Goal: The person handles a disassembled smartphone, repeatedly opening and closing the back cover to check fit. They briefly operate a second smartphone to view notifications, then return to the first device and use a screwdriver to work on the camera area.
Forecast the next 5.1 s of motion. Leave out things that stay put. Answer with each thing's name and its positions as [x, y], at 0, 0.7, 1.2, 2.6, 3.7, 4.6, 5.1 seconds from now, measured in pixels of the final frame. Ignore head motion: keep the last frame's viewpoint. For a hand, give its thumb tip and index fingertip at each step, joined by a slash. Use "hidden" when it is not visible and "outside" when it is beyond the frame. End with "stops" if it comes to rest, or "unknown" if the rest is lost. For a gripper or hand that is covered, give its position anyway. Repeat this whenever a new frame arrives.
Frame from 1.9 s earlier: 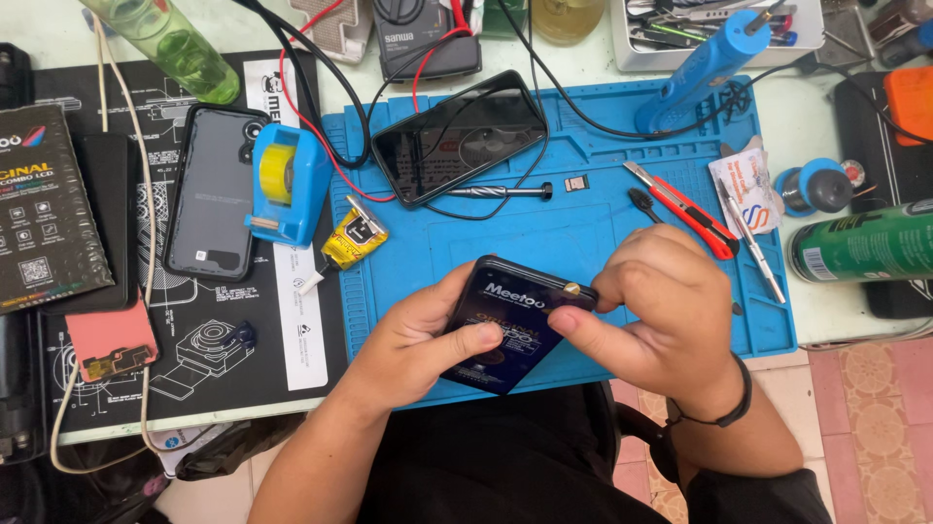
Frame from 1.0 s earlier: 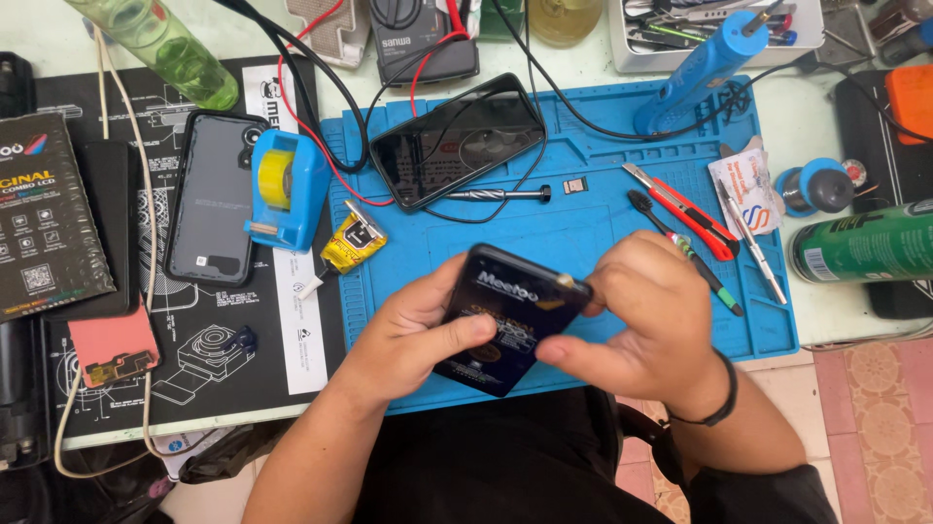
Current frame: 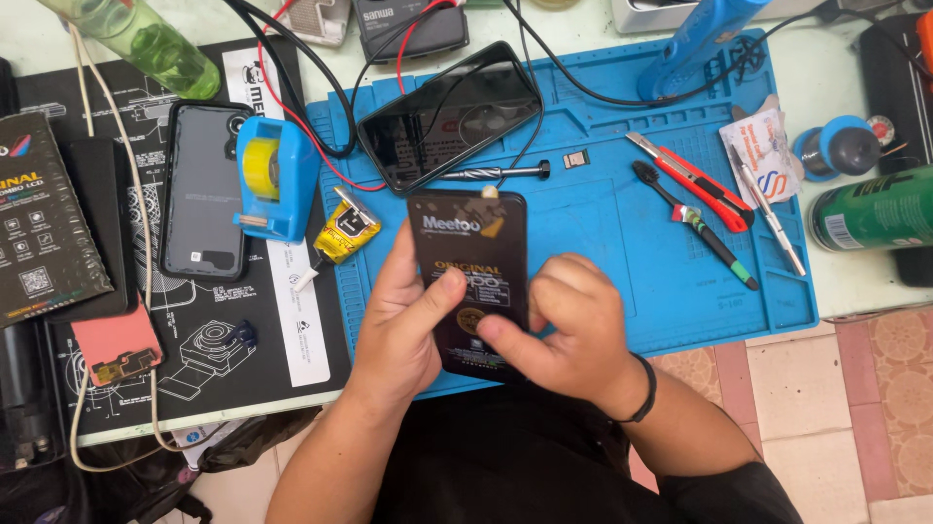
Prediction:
black smartphone with Meetoo screen film and exposed battery: [474, 284] [458, 270] [436, 251] [513, 298] [508, 289] [461, 277] [423, 264]
left hand: [458, 277]/[447, 201] [446, 259]/[427, 188] [417, 242]/[395, 175] [494, 317]/[474, 271] [504, 285]/[489, 221] [429, 237]/[431, 206] [382, 229]/[386, 193]
right hand: [487, 326]/[550, 332] [486, 330]/[545, 340] [482, 355]/[543, 351] [571, 316]/[556, 277] [522, 294]/[585, 300] [474, 308]/[533, 314] [468, 342]/[523, 341]

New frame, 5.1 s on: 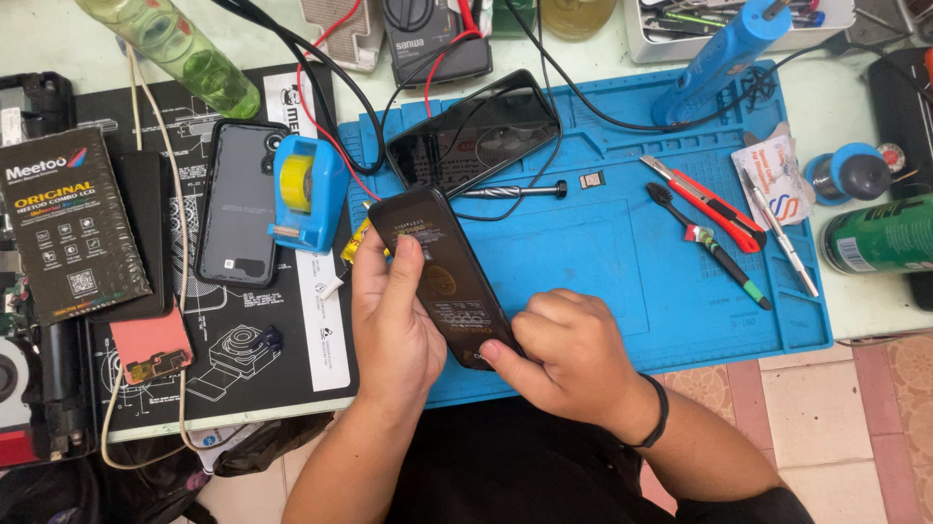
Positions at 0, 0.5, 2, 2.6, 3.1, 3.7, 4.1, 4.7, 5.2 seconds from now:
black smartphone with Meetoo screen film and exposed battery: [443, 277] [448, 302] [476, 317] [487, 301] [451, 299] [375, 316] [381, 321] [430, 330] [440, 343]
left hand: [405, 243]/[410, 209] [455, 275]/[420, 225] [463, 280]/[505, 214] [514, 297]/[491, 217] [450, 253]/[434, 220] [361, 280]/[386, 234] [372, 286]/[391, 240] [391, 309]/[468, 217] [414, 342]/[496, 233]
right hand: [484, 354]/[538, 355] [474, 381]/[503, 349] [482, 406]/[484, 382] [514, 389]/[518, 332] [526, 398]/[533, 382] [876, 364]/[892, 364] [841, 338]/[850, 344] [546, 382]/[546, 349] [516, 385]/[518, 356]

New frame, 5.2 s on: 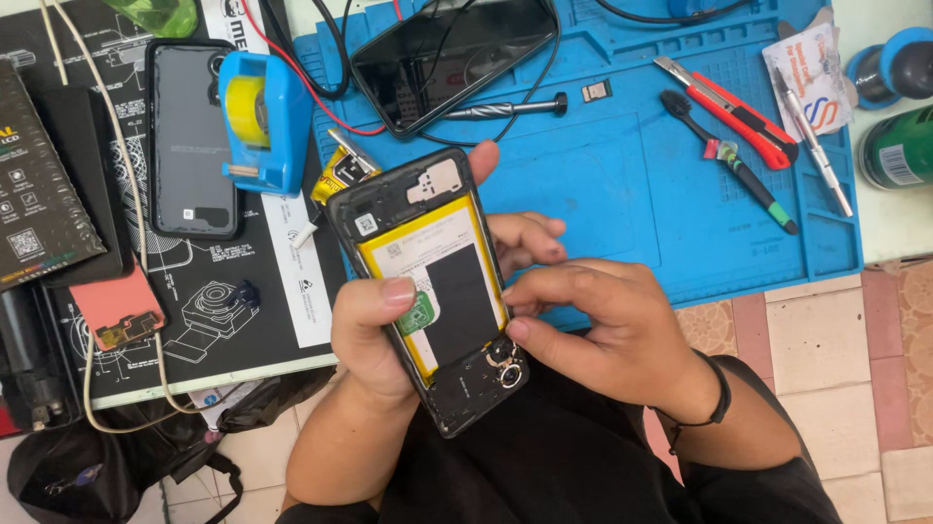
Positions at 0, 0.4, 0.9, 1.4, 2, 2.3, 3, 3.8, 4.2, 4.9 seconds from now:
black smartphone with Meetoo screen film and exposed battery: [430, 288] [437, 300] [450, 306] [455, 310] [410, 302] [347, 277] [415, 280] [437, 296] [458, 277] [489, 217]
left hand: [396, 288]/[487, 159] [413, 302]/[502, 157] [427, 306]/[511, 168] [434, 284]/[513, 178] [359, 271]/[444, 180] [333, 248]/[387, 179] [366, 262]/[452, 159] [392, 274]/[483, 168] [466, 222]/[395, 164] [481, 227]/[412, 150]
right hand: [516, 329]/[517, 298] [517, 335]/[520, 311] [532, 344]/[537, 317] [543, 341]/[534, 314] [587, 334]/[587, 301] [808, 292]/[837, 261] [909, 269]/[908, 270] [526, 313]/[520, 324] [502, 358]/[513, 305] [571, 279]/[589, 248]

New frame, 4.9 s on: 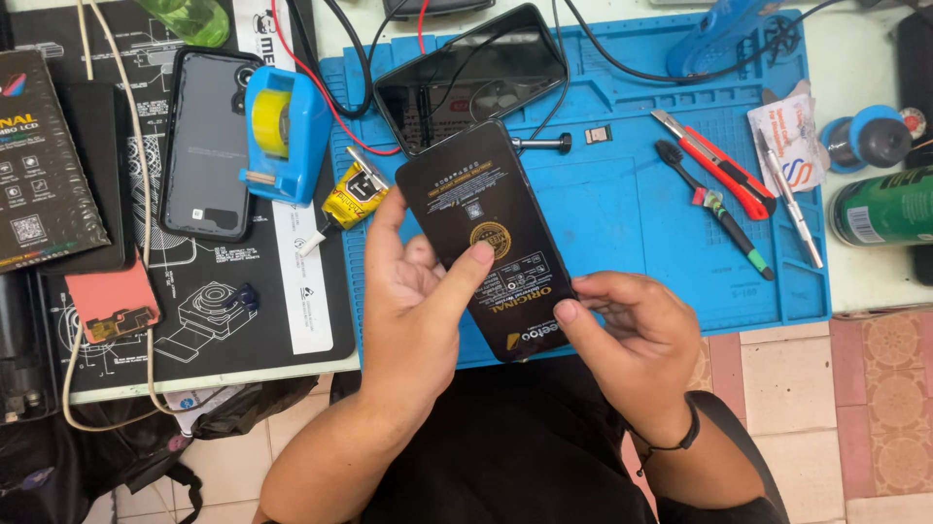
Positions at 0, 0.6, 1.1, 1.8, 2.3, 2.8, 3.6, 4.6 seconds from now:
black smartphone with Meetoo screen film and exposed battery: [490, 242] [505, 240] [525, 242] [512, 235] [546, 291] [532, 319] [571, 271] [545, 307]
left hand: [483, 250]/[422, 172] [499, 250]/[435, 181] [525, 280]/[471, 204] [527, 282]/[458, 194] [517, 316]/[505, 272] [523, 340]/[523, 293] [497, 292]/[446, 205] [481, 330]/[472, 295]
right hand: [563, 307]/[581, 278] [533, 320]/[563, 237] [507, 320]/[553, 220] [508, 343]/[555, 223] [547, 322]/[597, 240] [534, 335]/[563, 294] [635, 260]/[654, 239] [596, 333]/[608, 305]

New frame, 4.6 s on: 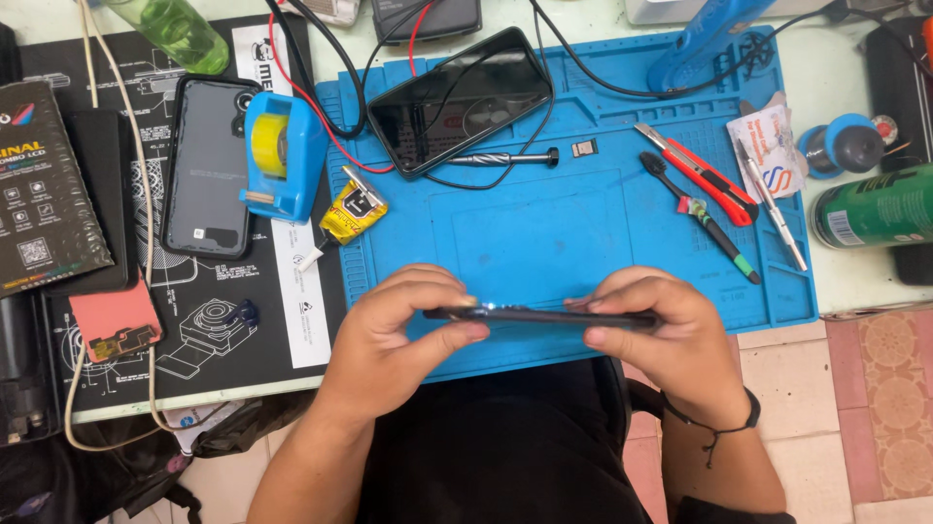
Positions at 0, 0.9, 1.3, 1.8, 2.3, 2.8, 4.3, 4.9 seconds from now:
black smartphone with Meetoo screen film and exposed battery: [539, 316] [484, 282] [450, 234] [518, 312] [513, 263] [498, 256] [533, 248] [537, 268]
left hand: [477, 340]/[467, 305] [462, 323]/[466, 278] [455, 294]/[436, 243] [473, 315]/[480, 329] [500, 316]/[499, 273] [489, 304]/[488, 263] [518, 306]/[507, 253] [500, 300]/[500, 259]
right hand: [591, 340]/[601, 312] [606, 249]/[609, 211] [549, 299]/[530, 281] [564, 320]/[542, 276] [548, 296]/[550, 245] [538, 295]/[557, 244] [538, 313]/[574, 220] [559, 307]/[557, 239]

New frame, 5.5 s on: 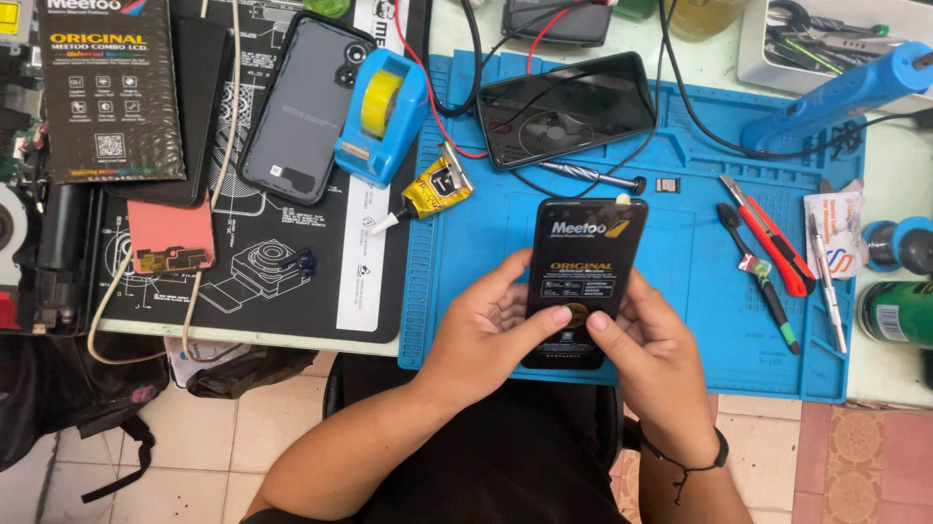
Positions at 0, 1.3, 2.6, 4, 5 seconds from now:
black smartphone with Meetoo screen film and exposed battery: [579, 282] [571, 317] [577, 321] [545, 281] [574, 298]
left hand: [563, 316]/[561, 253] [552, 348]/[558, 309] [553, 336]/[550, 297] [525, 312]/[521, 277] [538, 347]/[546, 304]
right hand: [591, 319]/[599, 256] [579, 318]/[612, 280] [583, 329]/[629, 303] [565, 337]/[570, 294] [649, 294]/[624, 267]

